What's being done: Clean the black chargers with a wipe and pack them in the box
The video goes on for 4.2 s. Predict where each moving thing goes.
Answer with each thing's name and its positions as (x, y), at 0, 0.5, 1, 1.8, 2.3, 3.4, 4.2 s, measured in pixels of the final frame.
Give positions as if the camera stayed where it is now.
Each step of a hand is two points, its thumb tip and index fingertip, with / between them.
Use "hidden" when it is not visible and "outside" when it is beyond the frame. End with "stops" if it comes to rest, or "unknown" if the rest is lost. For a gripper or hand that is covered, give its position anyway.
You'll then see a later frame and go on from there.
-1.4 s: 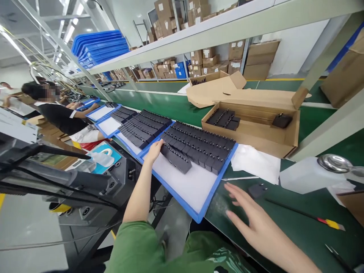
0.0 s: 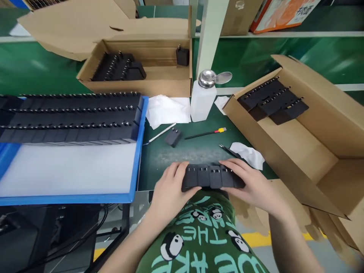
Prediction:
row of black chargers: (213, 177) (209, 172) (208, 172) stops
crumpled white wipe: (248, 155) (248, 155) (248, 155) (246, 150) (251, 148) (228, 91) (224, 88)
white dispenser bottle with metal cap: (203, 97) (203, 97) (203, 97) (203, 97) (202, 100) (234, 42) (221, 28)
left hand: (196, 184)/(190, 164) (195, 185)/(196, 157) (192, 189)/(189, 153) (178, 158)/(178, 136) (200, 114)/(202, 82) (212, 58)/(222, 36) (202, 41)/(221, 17)
right hand: (226, 182)/(220, 163) (222, 182)/(227, 158) (230, 187)/(234, 158) (251, 156)/(256, 148) (260, 148)/(259, 146) (250, 65)/(239, 68) (246, 57)/(236, 60)

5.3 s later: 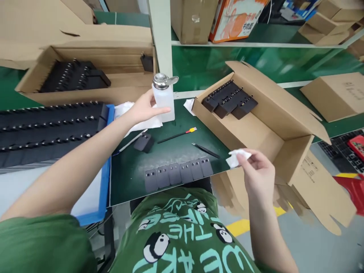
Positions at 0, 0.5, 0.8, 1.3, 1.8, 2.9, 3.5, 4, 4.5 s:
row of black chargers: (178, 174) (180, 174) (180, 174) (178, 177) (176, 173) (181, 175) (182, 174) (180, 172) (181, 166)
crumpled white wipe: (237, 158) (211, 167) (181, 181) (188, 178) (203, 175) (147, 171) (155, 171) (170, 164) (204, 137)
left hand: (172, 108)/(165, 88) (168, 185)/(166, 160) (165, 184)/(162, 159) (158, 189)/(149, 161) (158, 191)/(146, 158) (175, 196)/(192, 187) (173, 206)/(192, 190) (174, 208)/(192, 187) (200, 200)/(216, 189)
right hand: (237, 153)/(238, 152) (211, 177)/(204, 160) (199, 185)/(187, 176) (185, 183)/(180, 175) (207, 183)/(193, 170) (149, 163)/(145, 173) (152, 168)/(157, 177) (173, 158)/(173, 170) (203, 138)/(201, 145)

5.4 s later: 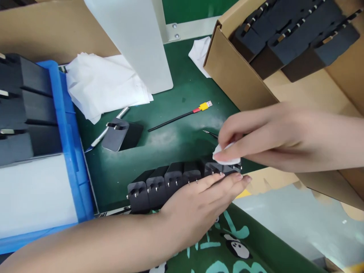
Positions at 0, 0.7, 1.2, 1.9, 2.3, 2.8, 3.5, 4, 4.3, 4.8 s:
row of black chargers: (183, 182) (175, 185) (178, 185) (191, 185) (185, 183) (184, 185) hidden hidden hidden (176, 272)
crumpled white wipe: (226, 155) (218, 163) (234, 154) (259, 140) (240, 142) stops
left hand: (215, 208)/(242, 187) (217, 212)/(243, 185) (223, 217)/(245, 184) (209, 252)/(243, 229) (160, 209)/(143, 163) (164, 202)/(155, 171) unknown
right hand: (235, 148)/(219, 167) (229, 167)/(220, 177) unknown

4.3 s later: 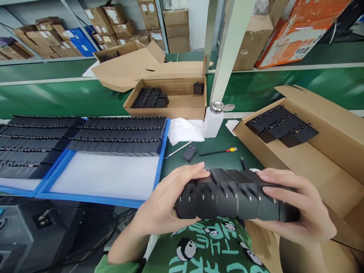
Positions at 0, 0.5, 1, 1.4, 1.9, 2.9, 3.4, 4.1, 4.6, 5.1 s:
row of black chargers: (236, 197) (231, 194) (220, 195) (220, 193) (224, 192) (225, 193) (225, 193) (225, 194) (226, 192) (230, 192)
single black charger: hidden hidden (204, 202) (206, 208) (207, 204) (189, 162) (166, 87) (165, 98) stops
left hand: (202, 211)/(203, 164) (208, 212)/(203, 159) (206, 207)/(203, 175) (203, 205)/(199, 174) (205, 198)/(206, 174) (186, 180)/(173, 146) (161, 73)/(156, 72) (194, 143)/(188, 109) (209, 201)/(208, 170) (224, 199)/(222, 177)
right hand: (252, 203)/(263, 190) (243, 201)/(252, 184) (229, 203)/(232, 186) (231, 207)/(236, 176) (230, 206)/(236, 177) (233, 198)/(236, 178) unknown

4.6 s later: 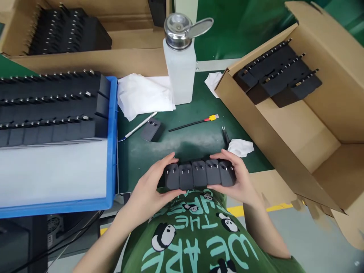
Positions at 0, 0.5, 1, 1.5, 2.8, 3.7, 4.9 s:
row of black chargers: (200, 174) (206, 172) (200, 171) (196, 173) (202, 172) (192, 174) (193, 173)
crumpled white wipe: (241, 147) (241, 147) (241, 147) (239, 146) (231, 177) (229, 181) (166, 194)
left hand: (180, 188)/(175, 154) (198, 181)/(196, 158) (190, 175)/(191, 160) (186, 177)/(190, 159) (220, 173)/(225, 158) (180, 185)/(180, 162) (168, 180)/(172, 156)
right hand: (208, 185)/(220, 150) (222, 196)/(243, 151) (248, 182)/(249, 162) (250, 158)/(246, 146) (243, 193)/(233, 180) (228, 190)/(226, 183) (174, 204)/(158, 204)

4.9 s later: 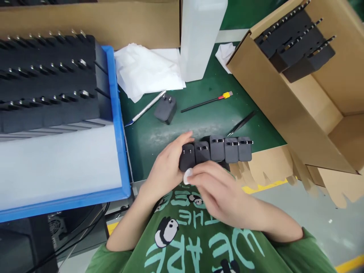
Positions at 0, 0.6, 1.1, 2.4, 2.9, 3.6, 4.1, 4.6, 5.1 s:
row of black chargers: (216, 151) (217, 152) (221, 150) hidden (167, 148) (166, 146) (168, 141) (172, 147) (172, 149)
crumpled white wipe: (188, 176) (311, 183) (323, 173) hidden (176, 190) hidden (185, 174) (196, 190) hidden
left hand: (187, 162)/(193, 135) (205, 174)/(201, 135) (217, 159)/(209, 137) unknown
right hand: (203, 183)/(187, 184) (319, 179)/(316, 183) (320, 163)/(325, 170) unknown

